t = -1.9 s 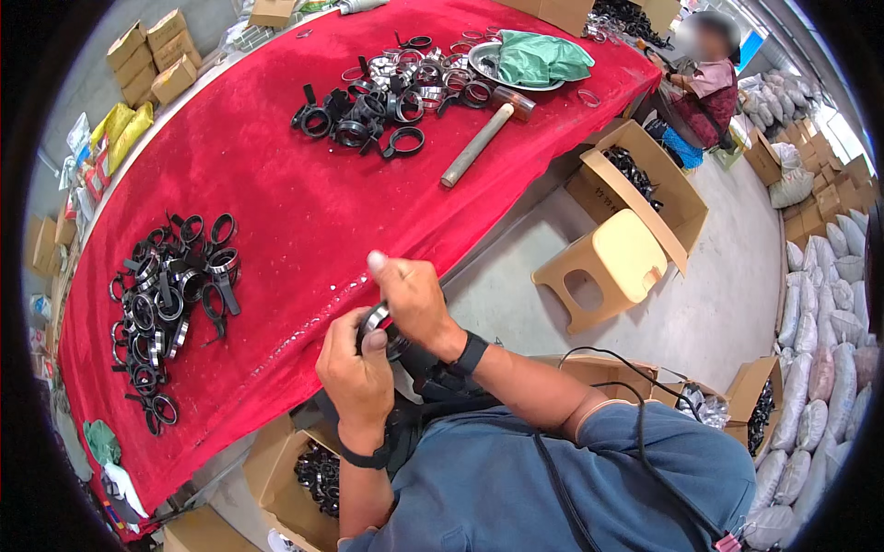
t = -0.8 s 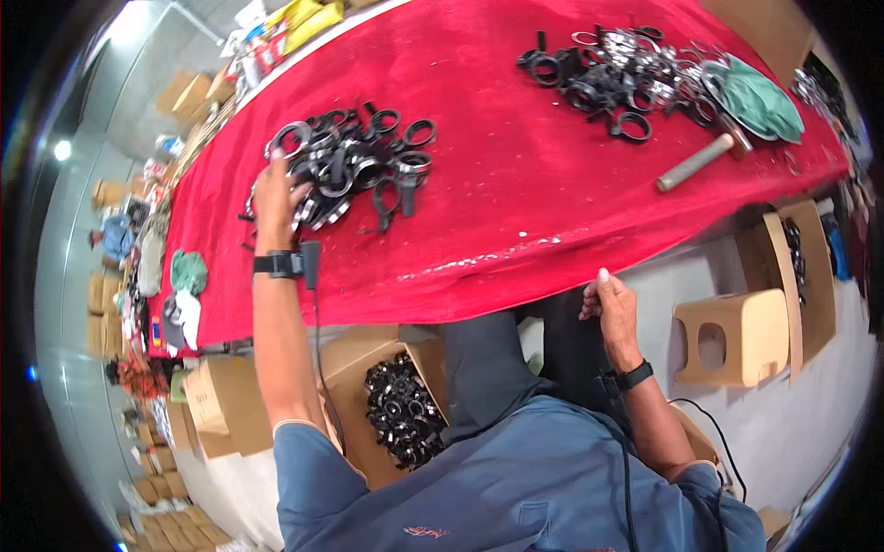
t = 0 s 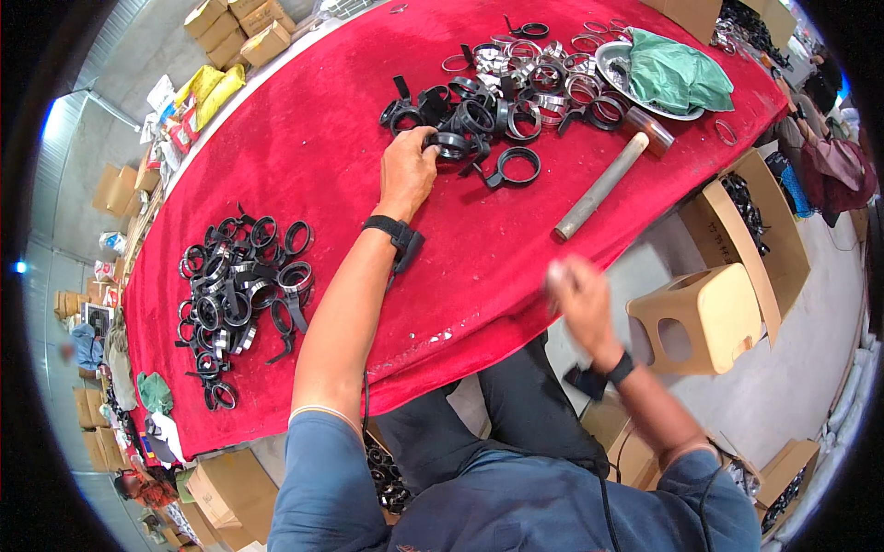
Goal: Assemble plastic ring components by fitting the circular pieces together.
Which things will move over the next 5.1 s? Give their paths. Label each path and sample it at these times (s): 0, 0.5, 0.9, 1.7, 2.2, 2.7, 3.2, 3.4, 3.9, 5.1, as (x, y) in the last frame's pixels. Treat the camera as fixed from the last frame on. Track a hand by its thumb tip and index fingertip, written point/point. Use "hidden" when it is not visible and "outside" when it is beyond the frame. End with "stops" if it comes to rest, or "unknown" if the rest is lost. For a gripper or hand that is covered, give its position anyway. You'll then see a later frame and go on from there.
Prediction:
black plastic ring with tab: (446, 145) (383, 188) (366, 325) (365, 379) (397, 384) (466, 398) (451, 437) (449, 448) (455, 460) (460, 445)
shiny metal ring: hidden (545, 105) (532, 139) (443, 287) (444, 386) (487, 415) (526, 437) (526, 450) (558, 480) (537, 447)
left hand: (437, 149)/(432, 129) (354, 191)/(371, 196) (328, 328)/(353, 327) (338, 396)/(354, 374) (361, 405)/(382, 376) (429, 414)/(461, 381) (431, 487)/(436, 397) (435, 499)/(432, 405) (445, 511)/(443, 420) (456, 497)/(449, 407)
right hand: (550, 267)/(557, 292) (548, 94)/(553, 89) (530, 141)/(532, 133) (446, 312)/(433, 251) (474, 407)/(441, 346) (497, 444)/(484, 385) (562, 477)/(521, 379) (549, 488)/(525, 408) (608, 486)/(583, 454) (577, 464)/(524, 390)

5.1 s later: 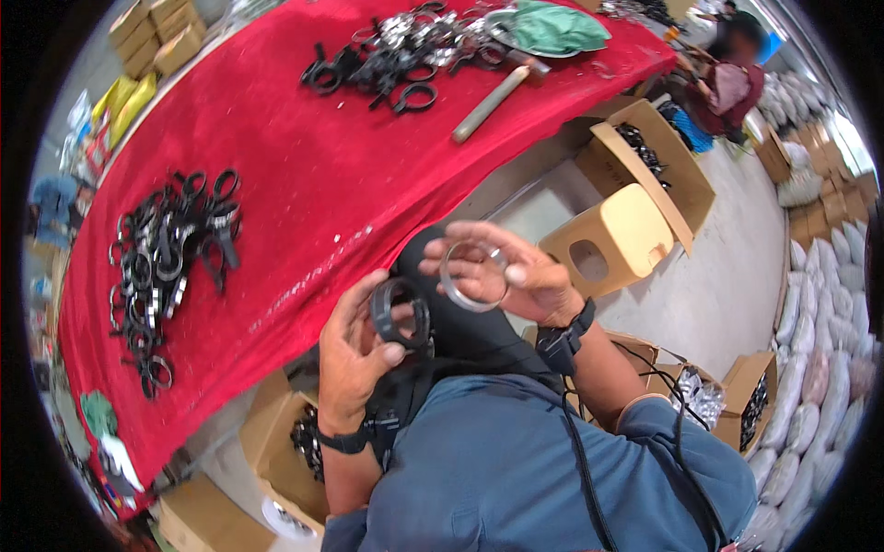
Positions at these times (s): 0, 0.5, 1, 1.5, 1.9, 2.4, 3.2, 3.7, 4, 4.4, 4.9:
black plastic ring with tab: (399, 313) (395, 305) (397, 303) (355, 290) (246, 297) (197, 317) (316, 275) (341, 278) (348, 272) (388, 277) (400, 290)
shiny metal ring: (474, 275) (556, 217) (671, 197) (564, 203) (374, 261) (405, 255) (424, 235) (422, 251) (483, 287) (473, 297) (464, 304)
left hand: (408, 350)/(381, 274) (397, 338)/(375, 267) (399, 333)/(372, 265) (348, 313)/(328, 257) (223, 317)/(236, 287) (179, 340)/(189, 312) (291, 287)/(301, 258) (327, 289)/(326, 257) (333, 284)/(330, 247) (384, 292)/(367, 244) (388, 311)/(374, 257)
right hand: (517, 271)/(447, 227) (600, 202)/(543, 192) (691, 199)/(668, 184) (597, 201)/(565, 185) (404, 239)/(360, 233) (431, 233)/(392, 231) (452, 214)/(415, 216) (448, 230)/(417, 233) (504, 267)/(462, 266) (500, 287)/(462, 268) (495, 293)/(459, 271)

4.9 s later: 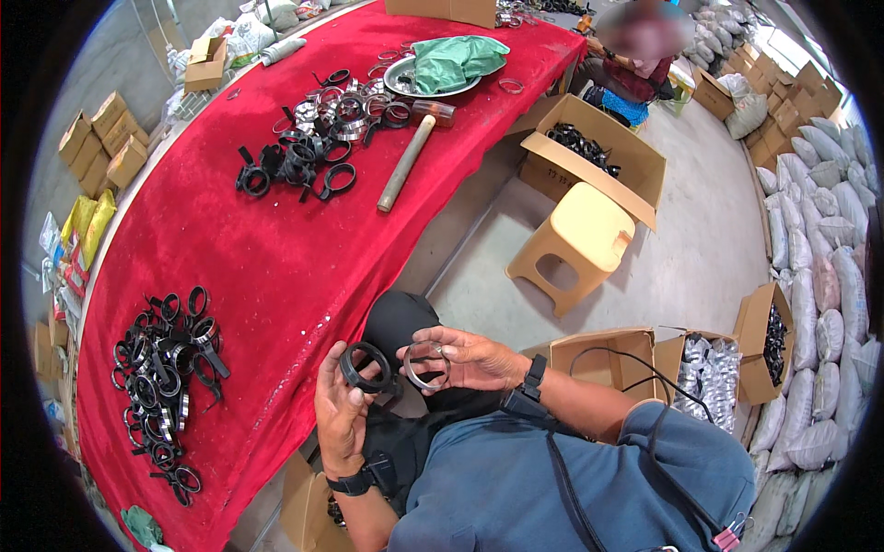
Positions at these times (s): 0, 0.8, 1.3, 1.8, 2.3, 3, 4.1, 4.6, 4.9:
shiny metal ring: (425, 364) (420, 368) (424, 370) (432, 367) (583, 150) (401, 331) (375, 362) (367, 366) (349, 378)
left hand: (358, 390)/(338, 343) (361, 400)/(341, 352) (362, 400)/(345, 353) (363, 400)/(344, 353) (359, 398)/(340, 351) (356, 396)/(335, 345) (372, 403)/(332, 342) stops
right hand: (449, 348)/(414, 336) (440, 350)/(403, 339) (444, 353)/(407, 343) (449, 349)/(409, 330) (604, 143)/(588, 133) (421, 330)/(383, 284) (405, 397)/(366, 331) (393, 395)/(350, 347) (381, 403)/(341, 357)

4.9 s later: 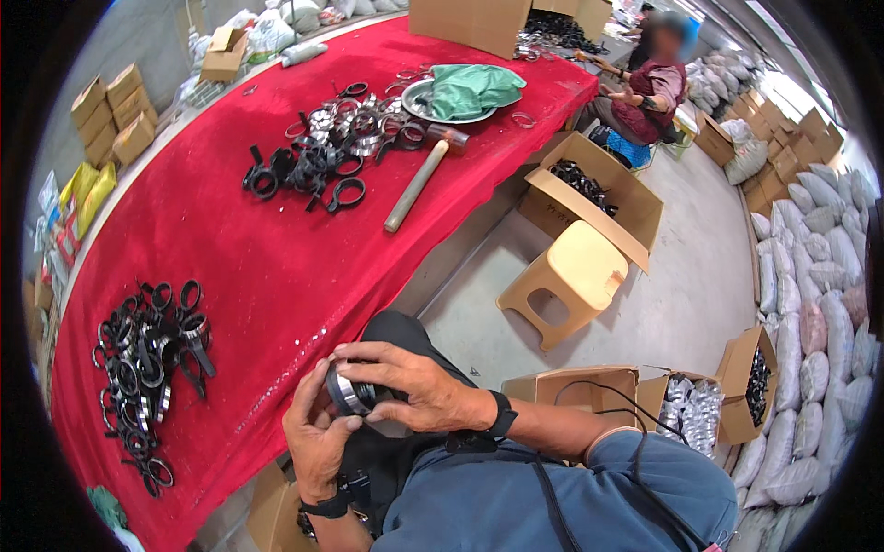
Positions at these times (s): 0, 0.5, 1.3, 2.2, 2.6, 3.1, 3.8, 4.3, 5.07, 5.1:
black plastic ring with tab: (352, 389) (350, 383) (371, 381) (399, 347) (401, 350) (403, 355) (399, 373) (404, 371) (375, 375) (355, 381)
shiny metal ring: (344, 391) (343, 381) (371, 381) (395, 346) (396, 349) (401, 355) (396, 372) (401, 371) (375, 375) (355, 381)
left hand: (365, 420)/(324, 359) (349, 404)/(322, 362) (342, 359)/(349, 383) (396, 358)/(377, 346) (406, 372)/(388, 360) (426, 382)/(399, 365) (412, 405)/(391, 395) (421, 404)/(398, 390) (394, 424)/(367, 401) (379, 424)/(351, 402)
right hand: (374, 419)/(341, 370) (367, 371)/(358, 347) (361, 341)/(377, 356) (404, 282)/(407, 326) (405, 284)/(403, 329) (410, 287)/(405, 329) (392, 305)/(397, 349) (400, 305)/(407, 345) (401, 300)/(372, 348) (402, 297)/(362, 343)

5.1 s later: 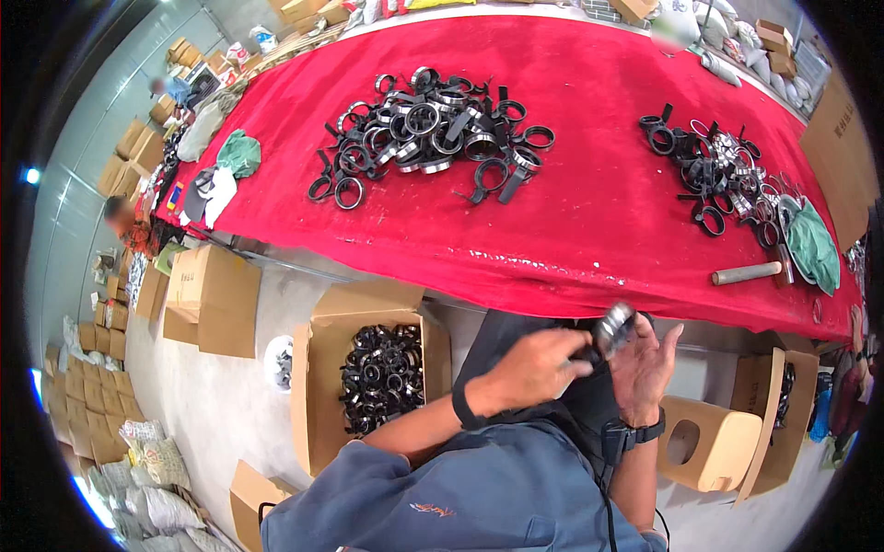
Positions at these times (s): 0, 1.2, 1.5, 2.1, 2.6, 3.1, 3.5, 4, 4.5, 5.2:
black plastic ring with tab: (613, 330) (450, 77) hidden hidden hidden hidden hidden hidden hidden hidden
shiny metal ring: (613, 330) (450, 77) hidden hidden hidden hidden hidden hidden hidden hidden
black plastic ring with tab: (710, 221) (710, 221) (710, 221) (716, 223) (627, 216) (632, 217) (626, 220) (621, 226) (607, 260) (624, 276)
shiny metal ring: hidden hidden hidden (734, 196) (671, 229) (673, 228) (703, 252) (663, 247) (664, 246) (667, 278)
left hand: (585, 371)/(591, 337) (458, 72)/(432, 57) (644, 179)/(642, 149) (686, 222)/(688, 212) (595, 259)/(609, 250) (619, 218)/(629, 187) (622, 215)/(635, 198) (632, 224)/(626, 215) (593, 227)/(615, 230) (622, 299)/(623, 240)
right hand: (686, 322)/(635, 314) (648, 354)/(619, 361) (689, 307)/(682, 306) (730, 205)/(729, 201) (664, 248)/(668, 244) (663, 240)/(673, 217) (735, 261)/(715, 222) (681, 241)/(673, 226) (658, 268)/(667, 233) (678, 299)/(666, 252)

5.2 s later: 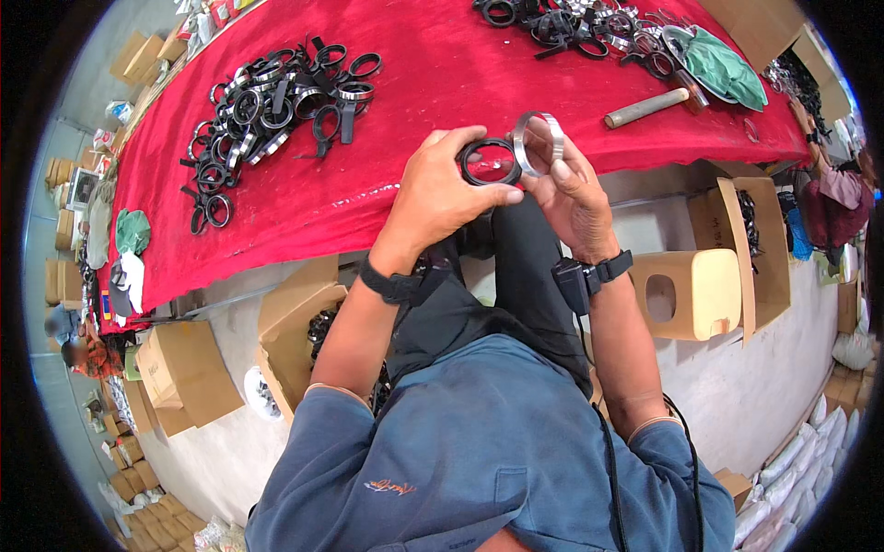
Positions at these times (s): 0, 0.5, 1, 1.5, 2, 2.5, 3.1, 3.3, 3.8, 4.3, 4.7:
black plastic ring with tab: (490, 164) (515, 175) (489, 183) (492, 192) (503, 198) (506, 189) (509, 199) (501, 202) (514, 212) (526, 226) (533, 229)
shiny metal ring: (539, 145) (569, 144) (562, 164) (588, 199) (590, 211) (604, 199) (640, 239) (640, 253) (600, 226) (578, 234) (550, 229)
left hand: (502, 188)/(475, 127) (512, 209)/(498, 136) (456, 194)/(467, 142) (451, 196)/(469, 143) (487, 219)/(492, 150) (473, 192)/(471, 142) (477, 204)/(485, 147) (472, 208)/(478, 149) (510, 239)/(499, 158) (523, 273)/(506, 165) (528, 281)/(520, 180)
right hand: (557, 162)/(530, 120) (608, 160)/(548, 126) (604, 171)/(557, 140) (629, 189)/(589, 147) (642, 206)/(610, 168) (649, 195)/(596, 165) (678, 283)/(666, 183) (682, 286)/(680, 214) (615, 276)/(630, 174) (581, 288)/(603, 205) (540, 281)/(557, 210)

